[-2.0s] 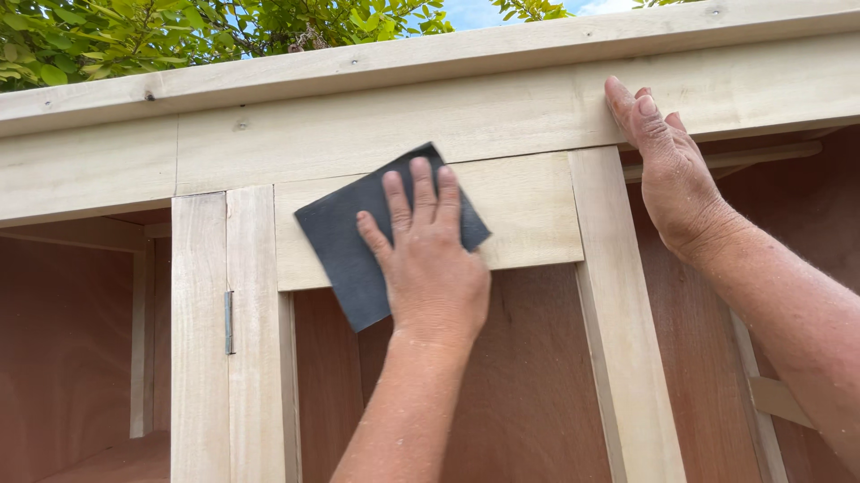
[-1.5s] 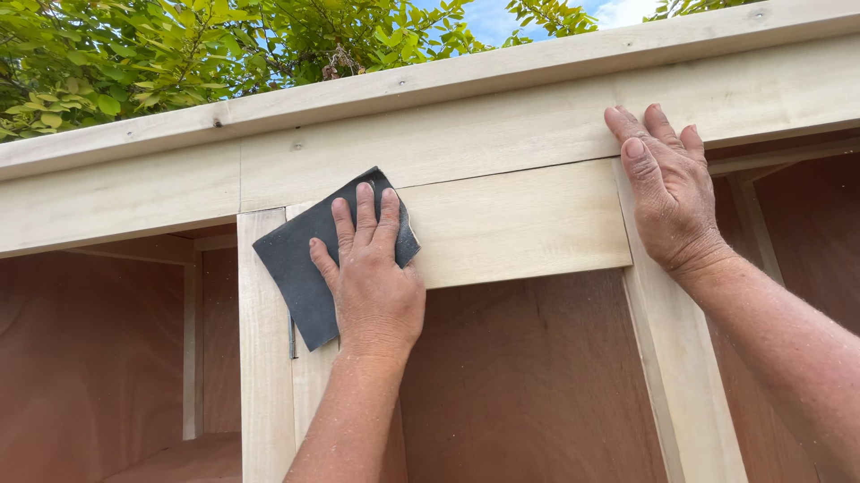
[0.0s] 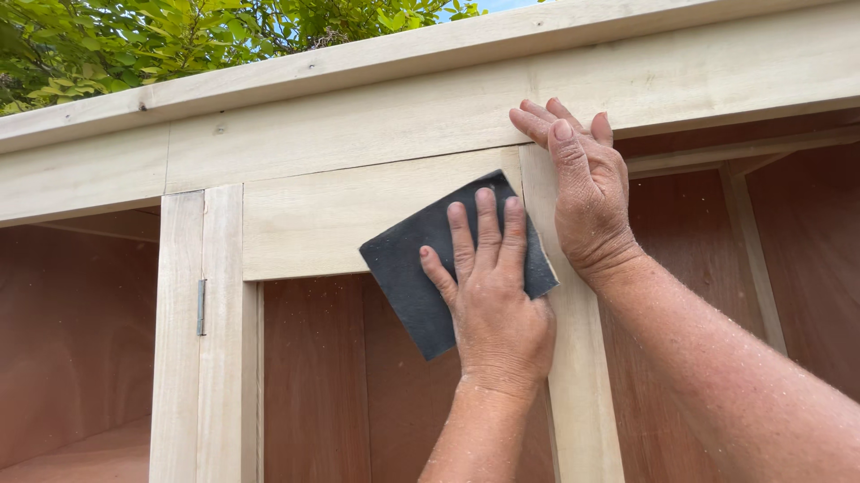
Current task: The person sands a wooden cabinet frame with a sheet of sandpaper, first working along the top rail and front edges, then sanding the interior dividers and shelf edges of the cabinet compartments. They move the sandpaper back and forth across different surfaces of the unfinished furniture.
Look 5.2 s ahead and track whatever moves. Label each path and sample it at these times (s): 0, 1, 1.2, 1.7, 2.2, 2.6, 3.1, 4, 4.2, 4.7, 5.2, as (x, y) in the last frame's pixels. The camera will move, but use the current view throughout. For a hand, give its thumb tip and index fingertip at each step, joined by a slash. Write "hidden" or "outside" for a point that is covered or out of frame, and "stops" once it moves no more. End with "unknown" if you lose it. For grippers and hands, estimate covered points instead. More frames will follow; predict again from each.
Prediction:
dark gray sandpaper sheet: (460, 262) (283, 278) (465, 268) (322, 272) (222, 267) (362, 216) (235, 248) (247, 366) (258, 384) (238, 425) (231, 448)
left hand: (512, 282)/(507, 198) (351, 234)/(332, 194) (508, 296)/(514, 214) (391, 241)/(370, 194) (291, 217)/(272, 185) (423, 214)/(421, 166) (305, 243)/(287, 193) (290, 414)/(296, 360) (294, 443)/(293, 399) (292, 474)/(305, 399) (295, 473)/(294, 402)
right hand: (564, 119)/(510, 116) (541, 129)/(493, 121) (543, 133)/(495, 122) (512, 140)/(486, 128) (503, 149)/(494, 110) (495, 155)/(485, 126) (487, 162)/(481, 135) (266, 301)/(274, 260) (264, 309)/(274, 267) (201, 389)/(209, 345) (241, 400)/(245, 361)

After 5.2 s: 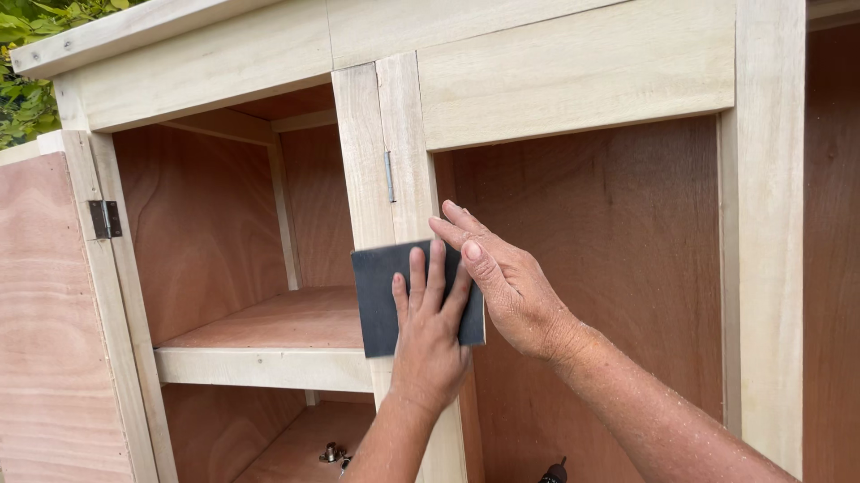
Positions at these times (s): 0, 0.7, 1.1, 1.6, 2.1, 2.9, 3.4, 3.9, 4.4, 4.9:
dark gray sandpaper sheet: (418, 298) (422, 340) (399, 268) (400, 288) (398, 292) (420, 368) (419, 373) (430, 426) (418, 413) (423, 391)
left hand: (472, 316)/(466, 261) (465, 358)/(470, 297) (449, 313)/(433, 277) (442, 323)/(433, 278) (437, 335)/(428, 288) (461, 393)/(461, 333) (468, 392)/(459, 329) (476, 456)/(488, 401) (459, 455)/(461, 400) (461, 423)/(451, 371)
right hand: (474, 243)/(438, 223) (506, 232)/(463, 218) (491, 242)/(439, 230) (507, 237)/(462, 225) (506, 254)/(463, 242) (484, 256)/(434, 243) (470, 247)/(425, 223) (482, 241)/(436, 229) (464, 243)/(421, 238) (477, 288)/(436, 280)

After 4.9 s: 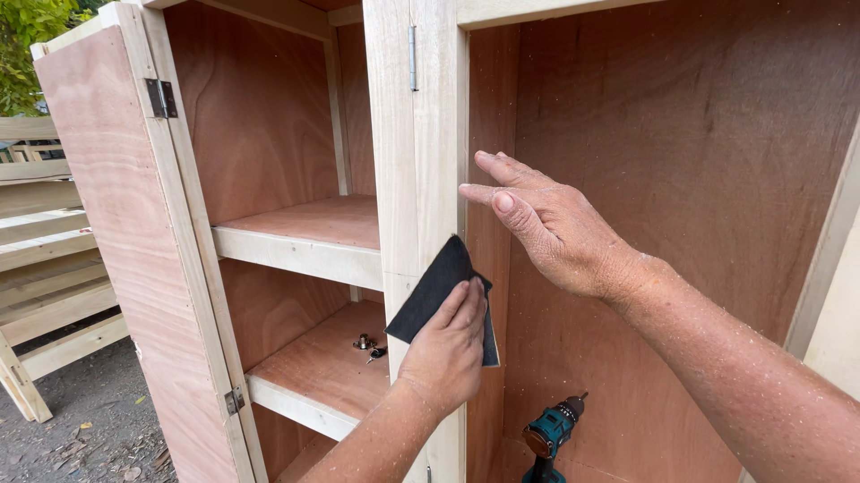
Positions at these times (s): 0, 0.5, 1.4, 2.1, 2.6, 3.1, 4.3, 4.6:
dark gray sandpaper sheet: (443, 309) (439, 201) (435, 141) (440, 310) (435, 303) (452, 349) (439, 366) (445, 440)
left hand: (477, 346)/(476, 295) (489, 247)/(473, 200) (488, 207)/(478, 168) (472, 361)/(468, 319) (463, 362)/(477, 314) (474, 411)/(478, 371) (467, 422)/(478, 380) outside/(484, 451)
right hand: (500, 205)/(465, 194) (536, 182)/(497, 167) (527, 176)/(483, 167) (498, 232)/(461, 226) (486, 251)/(454, 241) (491, 248)/(463, 240) (475, 307)/(446, 293) (480, 301)/(456, 289)

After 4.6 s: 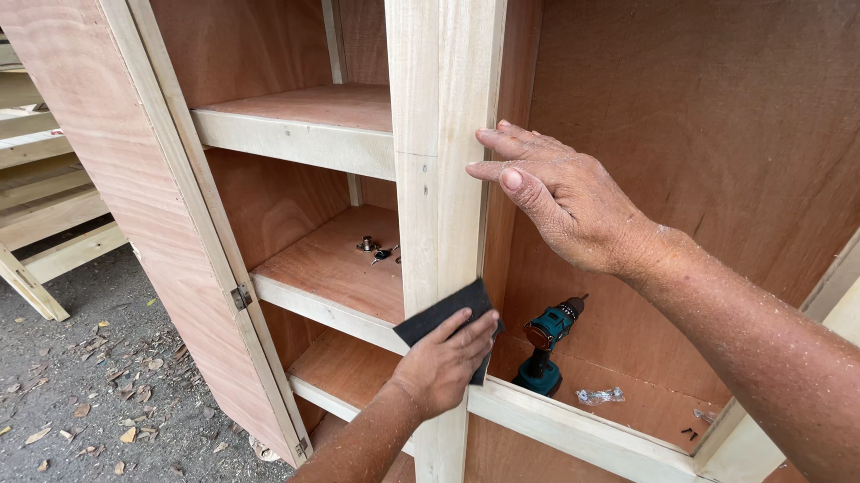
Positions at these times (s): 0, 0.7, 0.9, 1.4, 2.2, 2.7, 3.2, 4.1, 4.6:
dark gray sandpaper sheet: (450, 329) (447, 241) (451, 290) (445, 196) (448, 309) (436, 283) (451, 136) (452, 108) (461, 150)
left hand: (473, 372)/(487, 339) (471, 297)/(490, 256) (477, 340)/(475, 304) (473, 258)/(493, 210) (493, 331)/(519, 288) (490, 297)/(483, 242) (510, 160)/(482, 78) (507, 148)/(512, 75) (492, 206)/(519, 145)
right hand: (506, 177)/(473, 171) (523, 132)/(493, 120) (510, 140)/(481, 129) (519, 144)/(488, 141) (539, 137)/(507, 134) (533, 106)/(499, 102) (600, 47)/(551, 42) (612, 14)/(559, 5) (561, 59)/(515, 55)

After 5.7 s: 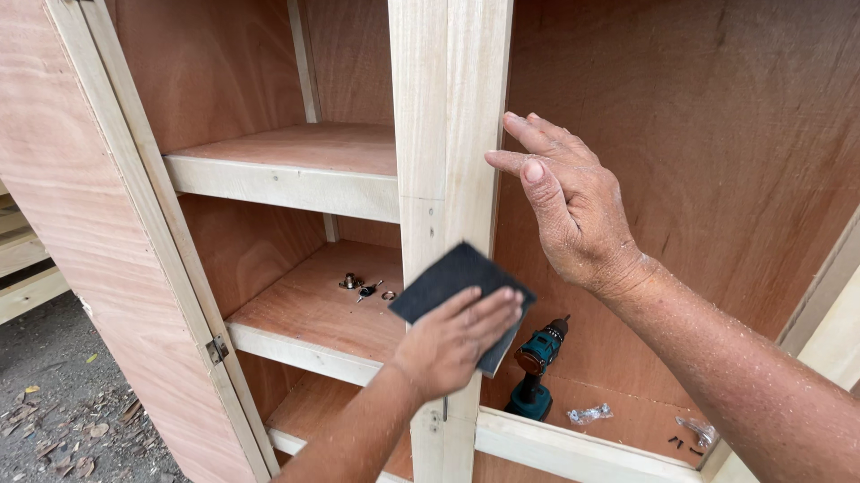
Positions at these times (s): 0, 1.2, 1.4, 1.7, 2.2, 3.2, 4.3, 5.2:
dark gray sandpaper sheet: (464, 305) (559, 440) (521, 433) (605, 447) (608, 454) (595, 448) (608, 470) (602, 463)
left hand: (482, 350)/(515, 313) (608, 474)/(600, 421) (577, 440)/(567, 405) (657, 476)/(643, 429) (667, 478)/(645, 434) (652, 454)/(630, 437) outside/(651, 442) (658, 477)/(640, 435)
right hand: (529, 167)/(492, 160) (649, 294)/(594, 287) (661, 316)/(594, 311) (666, 361)/(605, 368) (665, 410)/(648, 379) (657, 405)/(659, 387) (656, 402)/(658, 382) (654, 404)/(652, 381)

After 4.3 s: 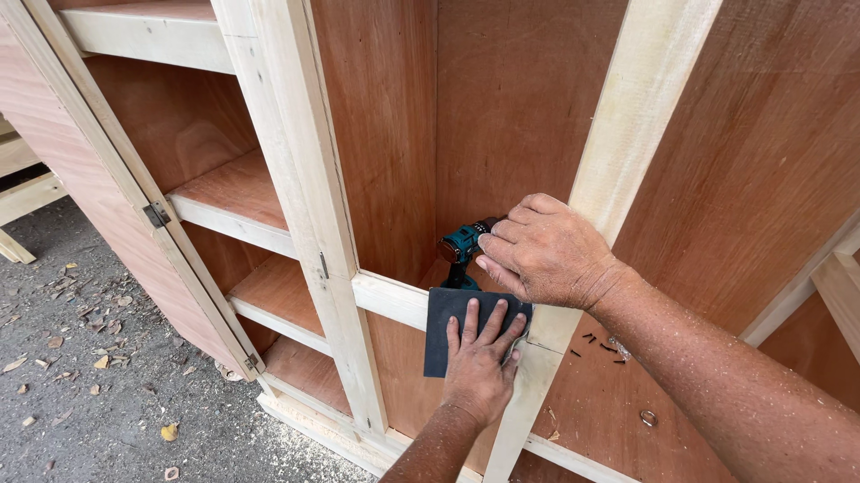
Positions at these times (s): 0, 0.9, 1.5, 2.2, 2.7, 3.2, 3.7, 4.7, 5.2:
dark gray sandpaper sheet: (473, 333) (470, 327) (466, 316) (375, 281) (375, 283) (392, 297) (382, 302) (399, 296) (401, 303)
left hand: (517, 348)/(520, 315) (512, 340)/(513, 309) (512, 329)/(514, 303) (430, 284)/(417, 276) (424, 284)/(411, 278) (439, 292)/(441, 268) (427, 293)/(427, 268) (441, 299)/(446, 278) (444, 316)/(451, 287)
right hand: (482, 261)/(492, 246) (482, 263)/(490, 246) (483, 263)/(491, 246) (482, 264)/(500, 253) (483, 266)/(498, 252) (481, 264)/(498, 252) (484, 262)/(494, 246) (467, 256)/(475, 250) (431, 280)/(432, 268)

